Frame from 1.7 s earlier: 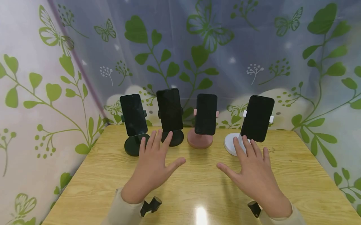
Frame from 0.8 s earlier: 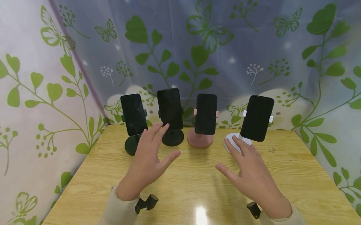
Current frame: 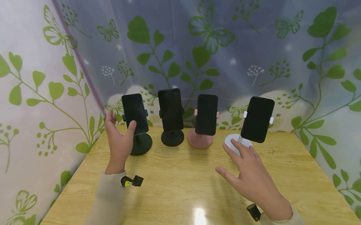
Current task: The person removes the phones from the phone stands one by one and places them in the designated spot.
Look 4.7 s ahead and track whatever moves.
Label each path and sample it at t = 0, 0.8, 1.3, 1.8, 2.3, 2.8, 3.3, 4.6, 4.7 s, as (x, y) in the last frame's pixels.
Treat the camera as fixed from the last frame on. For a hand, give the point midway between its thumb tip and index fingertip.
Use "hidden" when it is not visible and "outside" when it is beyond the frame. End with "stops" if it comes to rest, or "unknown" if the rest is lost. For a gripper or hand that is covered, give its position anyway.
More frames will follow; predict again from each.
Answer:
dark green phone stand: (140, 140) (140, 140) (141, 141) (142, 144) (160, 158) (198, 184) (204, 191) (204, 194) (205, 194)
silver-edged smartphone: (135, 114) (135, 114) (134, 113) (136, 111) (162, 121) (207, 150) (217, 159) (209, 163) (209, 163)
left hand: (126, 115) (140, 124) (140, 123) (141, 121) (161, 132) (200, 159) (208, 168) (192, 151) (195, 153)
right hand: (218, 155) (218, 160) (219, 160) (220, 159) (220, 158) (229, 153) (228, 162) (220, 170) (219, 170)

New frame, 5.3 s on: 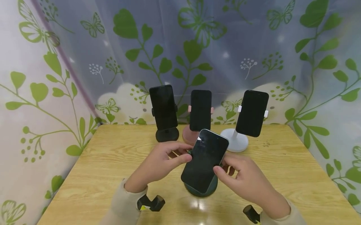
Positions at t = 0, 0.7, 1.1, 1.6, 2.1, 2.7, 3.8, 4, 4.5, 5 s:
dark green phone stand: (200, 193) (195, 190) (190, 185) (190, 186) (190, 186) (189, 185) (190, 184) stops
left hand: (192, 152) (195, 156) (195, 160) (194, 160) (193, 160) (193, 160) stops
right hand: (215, 168) (221, 162) (220, 161) (219, 164) (219, 163) (217, 159) (196, 135) (190, 137) (192, 142) (196, 143)

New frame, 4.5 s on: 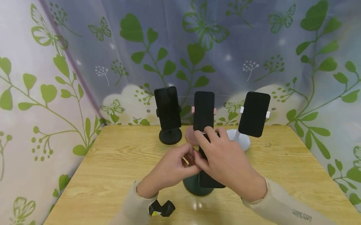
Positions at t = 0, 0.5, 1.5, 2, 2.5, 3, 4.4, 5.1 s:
silver-edged smartphone: (211, 161) (213, 161) (214, 161) (215, 160) (217, 160) (217, 160) (218, 163) (218, 163)
left hand: (199, 160) (200, 160) (203, 163) (203, 160) (206, 161) stops
right hand: (196, 141) (200, 143) (200, 140) (200, 138) (201, 140) (200, 140) (204, 139) (203, 139)

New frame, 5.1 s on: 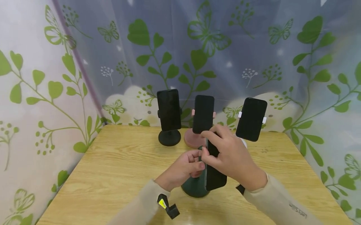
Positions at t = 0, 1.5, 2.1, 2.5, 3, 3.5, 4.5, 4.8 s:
silver-edged smartphone: (215, 164) (246, 179) (259, 188) (258, 191) (256, 191) stops
right hand: (202, 141) (242, 154) (250, 168) (246, 170) (242, 167) (237, 165) (234, 170) (233, 169)

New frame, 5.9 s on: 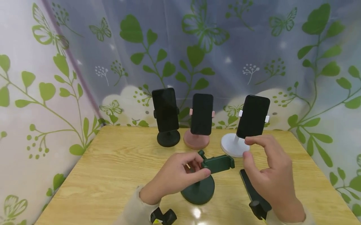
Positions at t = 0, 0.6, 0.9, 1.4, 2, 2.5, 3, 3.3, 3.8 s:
dark green phone stand: (199, 181) (200, 182) (197, 187) (161, 182) (131, 149) (130, 134) (131, 129) stops
left hand: (205, 167) (207, 170) (197, 170) (153, 155) (122, 127) (121, 119) (132, 116) (167, 125) (178, 136)
right hand: (243, 144) (244, 145) (242, 144) (249, 141) (244, 142) (244, 141) (242, 135) (237, 133) (232, 135)

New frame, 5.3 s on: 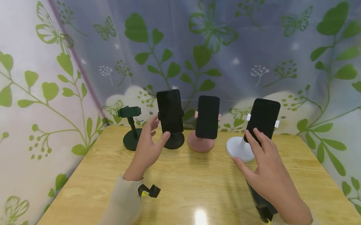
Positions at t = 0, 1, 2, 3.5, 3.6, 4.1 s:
black phone stand: (174, 137) (173, 137) (172, 140) (154, 168) (153, 171) (160, 188)
large black smartphone: (170, 111) (170, 112) (168, 115) (147, 132) (145, 135) (153, 149)
left hand: (164, 123) (163, 113) (162, 117) (142, 134) (140, 138) (147, 150)

